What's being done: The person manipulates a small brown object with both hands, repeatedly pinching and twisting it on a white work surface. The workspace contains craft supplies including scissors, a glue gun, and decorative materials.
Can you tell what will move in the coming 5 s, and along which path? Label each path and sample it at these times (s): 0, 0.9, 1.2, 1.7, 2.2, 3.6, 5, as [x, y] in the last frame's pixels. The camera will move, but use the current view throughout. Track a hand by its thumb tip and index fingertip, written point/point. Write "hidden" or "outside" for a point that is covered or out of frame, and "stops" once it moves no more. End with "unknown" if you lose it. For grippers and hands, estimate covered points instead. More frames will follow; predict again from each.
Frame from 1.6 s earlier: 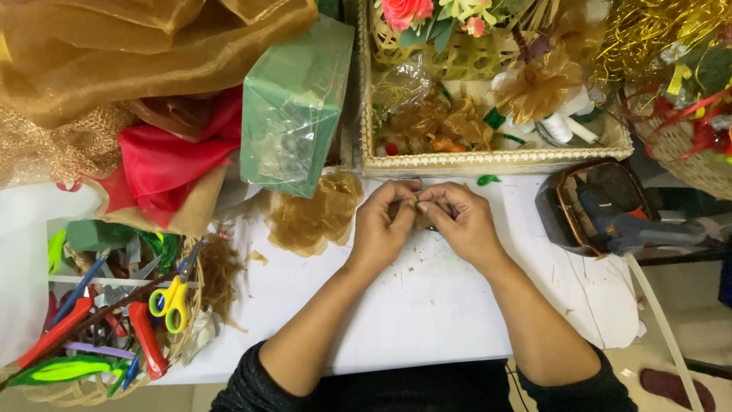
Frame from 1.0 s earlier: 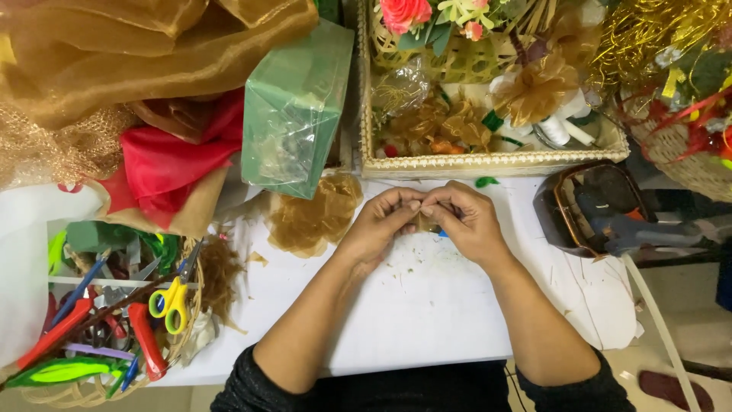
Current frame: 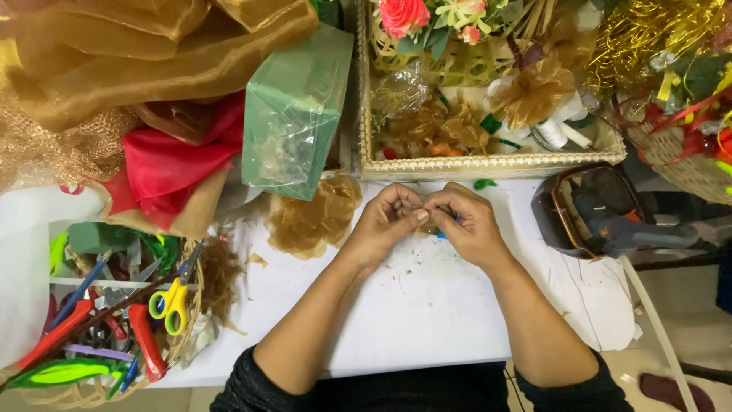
small sheer brown fabric petal: [427, 221] [423, 231] [417, 235] [413, 234] [422, 225] [425, 217] [426, 219]
left hand: [430, 217]/[424, 205] [426, 217]/[428, 204] [419, 225]/[424, 217] [417, 214]/[420, 215] [418, 208]/[422, 208] [415, 200]/[422, 203] [420, 200]/[427, 199]
right hand: [430, 207]/[422, 210] [427, 218]/[425, 216] [425, 220]/[421, 224] [421, 225]/[416, 228] [429, 213]/[426, 212] [434, 203]/[436, 200] [432, 200]/[429, 199]

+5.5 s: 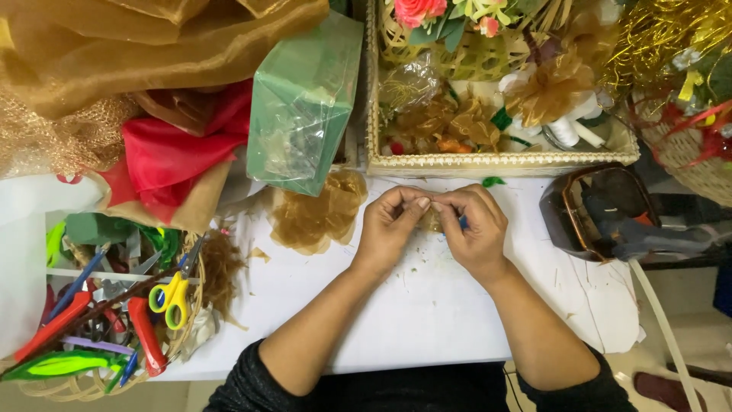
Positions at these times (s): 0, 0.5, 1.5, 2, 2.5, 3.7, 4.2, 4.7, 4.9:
left hand: [430, 197]/[434, 196] [422, 196]/[425, 199] [423, 200]/[428, 195] [421, 205]/[430, 210] [426, 213]/[432, 206] [426, 212]/[428, 206] [426, 210]/[429, 208] [422, 215]/[426, 214] [424, 220]/[427, 219]
right hand: [439, 197]/[433, 197] [434, 200]/[429, 203] [440, 204]/[440, 208] [442, 204]/[440, 206] [441, 202]/[439, 204] [435, 202]/[437, 205] [437, 200]/[437, 203] [450, 188]/[447, 192] [451, 185]/[450, 190]

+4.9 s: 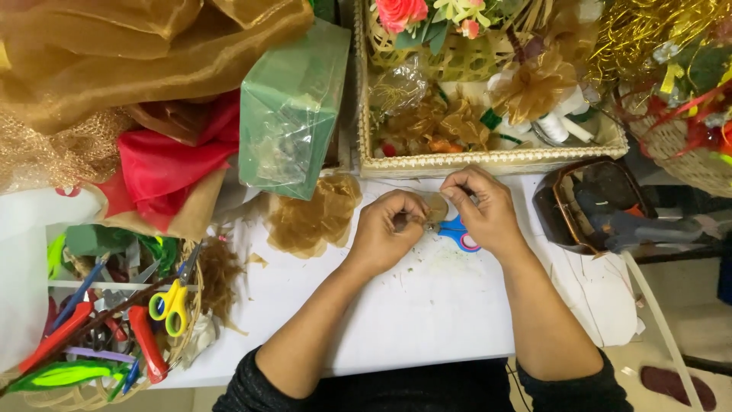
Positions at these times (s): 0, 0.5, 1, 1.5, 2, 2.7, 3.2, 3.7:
left hand: [419, 220]/[422, 219] [422, 222]/[424, 223] [425, 216]/[427, 211] [429, 211]/[427, 201] [422, 208]/[429, 192] [416, 205]/[420, 190] [423, 208]/[420, 186] [421, 209]/[416, 198]
right hand: [445, 185]/[444, 190] [445, 184]/[441, 190] [444, 186]/[442, 190] [441, 189]/[434, 191] [455, 187]/[451, 185] [446, 195]/[443, 189] [428, 211]/[429, 193] [426, 214]/[427, 191]

